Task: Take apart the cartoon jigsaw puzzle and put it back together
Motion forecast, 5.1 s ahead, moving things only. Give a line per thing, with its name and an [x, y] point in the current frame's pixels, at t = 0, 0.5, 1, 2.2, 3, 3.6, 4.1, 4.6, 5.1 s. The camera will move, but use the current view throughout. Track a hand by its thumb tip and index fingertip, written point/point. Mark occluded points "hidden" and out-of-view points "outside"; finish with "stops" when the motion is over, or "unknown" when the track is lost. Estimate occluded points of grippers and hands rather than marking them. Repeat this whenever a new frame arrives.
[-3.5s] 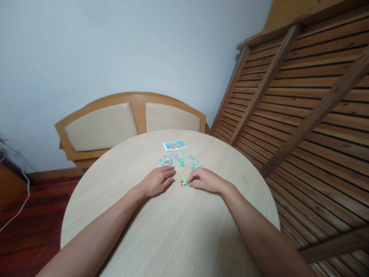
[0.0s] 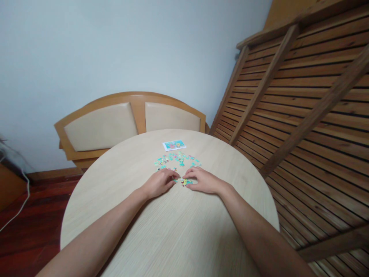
left hand: [174, 182]/[180, 179] [172, 182]/[180, 179] [176, 182]/[180, 178] [174, 178]/[176, 174] [166, 171]/[166, 168] [170, 173]/[169, 165] [172, 175]/[174, 171] [163, 168]/[163, 167] [157, 168]/[159, 168]
right hand: [187, 187]/[182, 180] [187, 186]/[182, 180] [186, 187]/[181, 181] [185, 187]/[182, 181] [186, 180]/[186, 169] unknown

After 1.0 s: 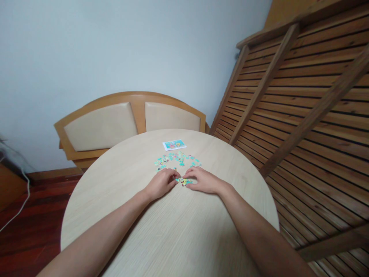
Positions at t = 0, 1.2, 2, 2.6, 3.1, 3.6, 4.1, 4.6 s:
left hand: [176, 181]/[180, 178] [174, 177]/[176, 174] [166, 171]/[166, 168] [170, 173]/[169, 165] [172, 175]/[174, 170] [163, 168]/[163, 167] [157, 168]/[159, 168] [164, 172]/[166, 165]
right hand: [186, 187]/[181, 181] [184, 187]/[182, 180] [186, 180]/[185, 168] unknown

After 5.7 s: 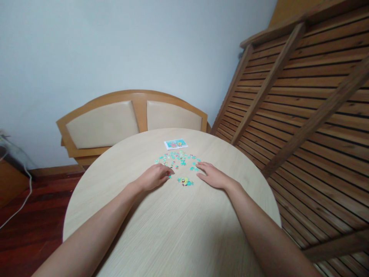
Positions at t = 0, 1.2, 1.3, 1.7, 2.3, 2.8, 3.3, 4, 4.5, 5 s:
teal puzzle piece: [170, 176] [183, 172] [185, 175] [192, 175] [192, 179] stops
left hand: [169, 176]/[174, 175] [183, 175]/[182, 172] [183, 178]/[184, 175] [184, 194]/[190, 188] [184, 196]/[192, 189] [184, 196]/[192, 190] [185, 196]/[193, 190] [184, 196]/[192, 190] [187, 197]/[191, 188] [188, 195]/[191, 188]
right hand: [197, 174]/[194, 166] [185, 174]/[186, 176] [187, 173]/[189, 175] [192, 173]/[187, 174] [193, 177]/[187, 180] [192, 177]/[184, 172] [193, 176]/[185, 169] [193, 179]/[185, 171] [198, 168]/[193, 163] [203, 167]/[199, 162]

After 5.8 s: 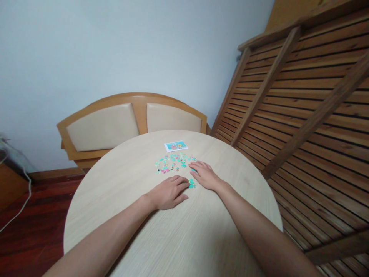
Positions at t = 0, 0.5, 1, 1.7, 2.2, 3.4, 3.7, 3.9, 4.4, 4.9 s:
left hand: [188, 198]/[193, 188] [187, 197]/[192, 187] [188, 197]/[192, 187] [185, 192]/[191, 187] [164, 172]/[165, 171] [154, 171]/[155, 170] [158, 174]/[156, 173] [158, 173]/[156, 173] [152, 168]/[153, 169] [158, 166]/[158, 169]
right hand: [191, 172]/[188, 166] [185, 167]/[184, 162] [186, 169]/[183, 165] [194, 170]/[193, 163] [194, 172]/[194, 164] [200, 170]/[196, 167] stops

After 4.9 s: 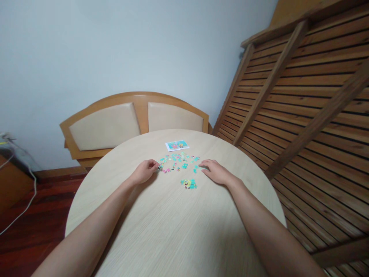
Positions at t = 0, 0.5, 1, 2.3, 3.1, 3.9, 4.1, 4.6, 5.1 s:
yellow and teal assembled puzzle section: [189, 184] [189, 184] [189, 184] [185, 176] stops
teal puzzle piece with black mark: [160, 168] [169, 176] [172, 178] hidden hidden hidden hidden hidden hidden
left hand: [159, 165]/[159, 169] [168, 175]/[170, 176] [171, 176]/[173, 172] [182, 188]/[186, 181] [178, 184]/[184, 182] [175, 182]/[180, 177] [177, 183]/[180, 178] [181, 182]/[178, 179] [180, 181]/[179, 180]
right hand: [202, 170]/[198, 167] [202, 169]/[199, 166] [208, 168]/[200, 165] [196, 178]/[190, 172] [197, 181]/[194, 178] [183, 183]/[181, 180] [182, 179]/[180, 180] [186, 183]/[180, 177] [187, 184]/[180, 178]

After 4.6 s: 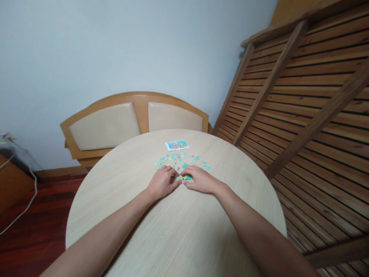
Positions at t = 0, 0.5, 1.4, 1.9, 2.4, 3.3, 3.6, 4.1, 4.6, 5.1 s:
left hand: [181, 181]/[177, 178] [180, 181]/[179, 179] [181, 181]/[181, 181] [174, 176]/[176, 175] [169, 175]/[170, 174] [171, 175]/[173, 170] [172, 176]/[173, 171] [172, 176]/[171, 169] [173, 177]/[173, 167] [174, 177]/[176, 171]
right hand: [186, 183]/[180, 177] [187, 183]/[180, 178] [187, 182]/[183, 183] [189, 180]/[184, 180] [200, 172]/[197, 170] [196, 167]/[190, 165] [204, 166]/[197, 163] [206, 168]/[201, 165] [201, 168]/[196, 166] [193, 171]/[187, 168]

